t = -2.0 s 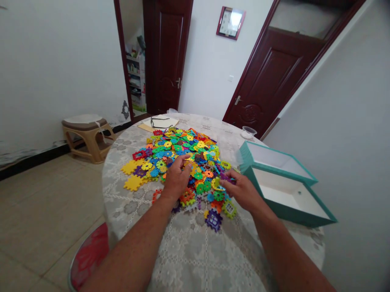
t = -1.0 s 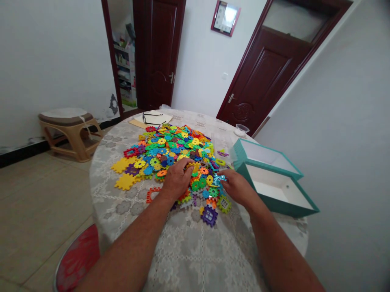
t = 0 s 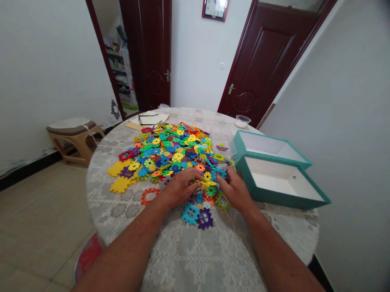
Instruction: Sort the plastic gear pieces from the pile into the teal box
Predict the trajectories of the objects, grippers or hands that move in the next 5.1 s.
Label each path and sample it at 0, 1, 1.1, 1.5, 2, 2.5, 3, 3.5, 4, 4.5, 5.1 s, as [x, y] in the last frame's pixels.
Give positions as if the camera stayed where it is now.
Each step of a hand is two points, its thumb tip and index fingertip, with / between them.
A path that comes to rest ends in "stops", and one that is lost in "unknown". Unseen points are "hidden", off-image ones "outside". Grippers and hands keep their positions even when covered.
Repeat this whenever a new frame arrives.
purple square window piece: [205, 218] [204, 221] [207, 220] [198, 220] [192, 224] [227, 175] [212, 182] [254, 154] hidden hidden hidden
light blue square window piece: [191, 213] [191, 213] [191, 213] [191, 213] [190, 228] [220, 179] [209, 179] [243, 152] hidden hidden hidden
yellow square piece: [199, 183] [197, 170] [197, 170] [196, 171] [195, 170] [195, 171] [204, 180] [245, 152] hidden hidden hidden
solid grey square piece: hidden hidden hidden hidden hidden hidden hidden [187, 200] [187, 200] [196, 188] [206, 175]
lime green square piece: hidden hidden hidden hidden hidden hidden hidden [177, 192] [177, 192] [186, 181] [196, 169]
left hand: [200, 183]/[204, 184] [194, 170]/[193, 167] [194, 170]/[193, 167] [193, 170]/[192, 166] [192, 169]/[191, 164] [195, 172]/[195, 167] [202, 181]/[205, 171] [184, 161]/[184, 164] [171, 156]/[175, 160] [171, 156]/[176, 161] [195, 173]/[197, 170]
right hand: [217, 177]/[217, 173] [205, 233]/[200, 214] [206, 231]/[203, 214] [197, 227]/[194, 221] [192, 230]/[190, 216] [220, 177]/[220, 171] [209, 187]/[204, 172] [248, 157]/[246, 141] [258, 147]/[256, 142] [190, 210]/[174, 195] [205, 175]/[203, 173]

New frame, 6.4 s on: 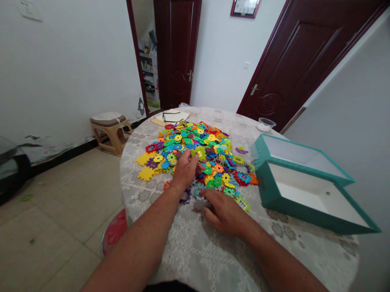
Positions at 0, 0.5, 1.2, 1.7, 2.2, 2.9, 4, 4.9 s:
solid grey square piece: [202, 204] [234, 175] [224, 175] [281, 144] hidden hidden hidden hidden
lime green square piece: [199, 153] [206, 161] [217, 176] [274, 143] hidden hidden hidden hidden
orange square piece: hidden hidden [219, 171] [272, 141] hidden hidden hidden hidden
purple triangular piece: [205, 198] [205, 198] [205, 198] [205, 198] [205, 198] [201, 204] [242, 143] [242, 143]
grey square window piece: hidden hidden hidden [188, 180] [188, 180] [188, 180] [186, 182] [182, 198]
left hand: [200, 155]/[197, 157] [207, 160]/[206, 162] [217, 178]/[223, 168] [187, 151]/[191, 150] [169, 147]/[174, 147] [167, 145]/[172, 146] [157, 146]/[161, 145] [157, 146]/[162, 145]
right hand: [207, 210]/[200, 201] [231, 180]/[230, 175] [223, 179]/[222, 171] [278, 148]/[283, 138] [277, 151]/[277, 147] [207, 209]/[198, 208] [194, 186]/[183, 177] [186, 203]/[182, 193]

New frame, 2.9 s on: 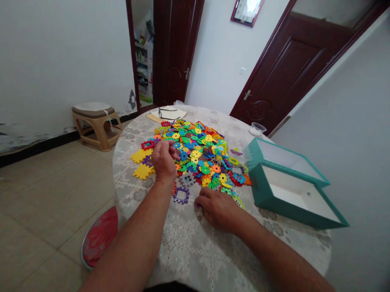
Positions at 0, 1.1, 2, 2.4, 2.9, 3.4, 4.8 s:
purple triangular piece: [199, 204] [238, 146] stops
grey square window piece: [187, 180] [184, 182] [181, 198] [175, 188] [173, 195] [237, 176] hidden
purple square frame piece: [181, 195] [181, 195] [178, 201] [175, 192] [173, 193] [236, 178] hidden
red-orange square frame piece: [175, 189] [175, 189] [175, 189] [175, 189] [176, 188] [240, 169] hidden
left hand: [169, 144]/[174, 144] [158, 144]/[163, 143] [158, 144]/[163, 143] [159, 143]/[163, 143] [163, 142]/[167, 142] [199, 155]/[198, 157] [206, 167]/[206, 170]
right hand: [207, 209]/[197, 208] [193, 186]/[182, 177] [185, 203]/[181, 192] [172, 195]/[167, 186] [177, 197]/[174, 187] [242, 176]/[239, 173] [249, 183]/[244, 175]

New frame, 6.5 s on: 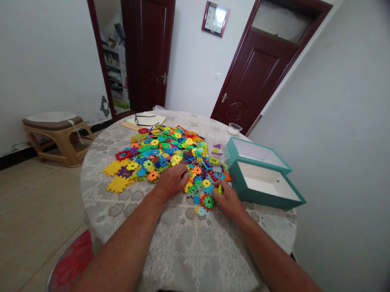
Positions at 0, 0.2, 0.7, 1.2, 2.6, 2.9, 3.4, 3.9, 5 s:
lime square piece with white window: [219, 189] [222, 194] [221, 208] [217, 206] [214, 188] [210, 192] [216, 193] [208, 191] [203, 194]
red-orange square piece: hidden hidden [207, 201] [207, 200] [205, 184] [204, 190] [206, 193] [204, 191] hidden
left hand: [187, 173]/[186, 177] [188, 173]/[187, 177] [187, 174]/[187, 177] [188, 174]/[187, 178] [204, 181]/[199, 191] [211, 190]/[203, 199] [214, 195]/[207, 201] [202, 194]/[199, 192] [186, 211]/[185, 215]
right hand: [215, 190]/[215, 188] [218, 195]/[217, 187] [218, 209]/[214, 200] [213, 210]/[209, 197] [203, 192]/[210, 172] [201, 199]/[208, 174] [212, 201]/[216, 174] [211, 194]/[207, 187] [205, 197]/[200, 191]

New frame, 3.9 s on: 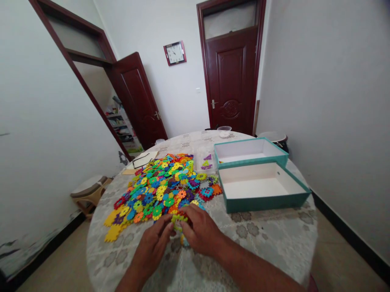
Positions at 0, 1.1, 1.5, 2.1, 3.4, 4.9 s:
yellow gear: hidden hidden hidden hidden [203, 223] [194, 232]
left hand: [174, 225]/[177, 222] [168, 245]/[172, 250] [169, 244]/[171, 247] [170, 248]/[172, 248] [185, 246]/[188, 230] [184, 238]/[185, 235]
right hand: [184, 222]/[178, 215] [183, 226]/[178, 220] [183, 226]/[177, 221] [185, 223]/[179, 217] [211, 188]/[209, 184] [200, 235]/[192, 223]

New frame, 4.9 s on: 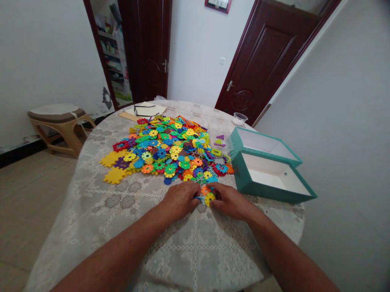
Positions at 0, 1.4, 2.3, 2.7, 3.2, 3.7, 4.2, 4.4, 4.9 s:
yellow gear: [210, 199] [208, 199] [270, 169] hidden hidden hidden hidden hidden hidden
blue gear: [199, 198] [200, 195] [268, 164] hidden hidden hidden hidden hidden hidden
orange gear: [205, 191] [205, 191] [205, 191] [205, 191] [201, 195] [230, 170] [253, 176] hidden hidden
grey triangular piece: hidden hidden hidden hidden hidden hidden [206, 176] [209, 181] [223, 166]
left hand: [197, 201]/[197, 198] [199, 199]/[195, 194] [189, 186]/[193, 179] [190, 186]/[192, 185] [194, 188]/[194, 185] [191, 186]/[193, 186] [193, 185]/[196, 186] [194, 185]/[196, 187] [183, 170]/[183, 175]
right hand: [214, 202]/[205, 190] [201, 205]/[195, 194] [265, 165]/[266, 158] [223, 182]/[221, 177] [201, 199]/[202, 197] [232, 174]/[228, 169] [221, 182]/[217, 172] [209, 188]/[204, 177] [230, 165]/[226, 170]

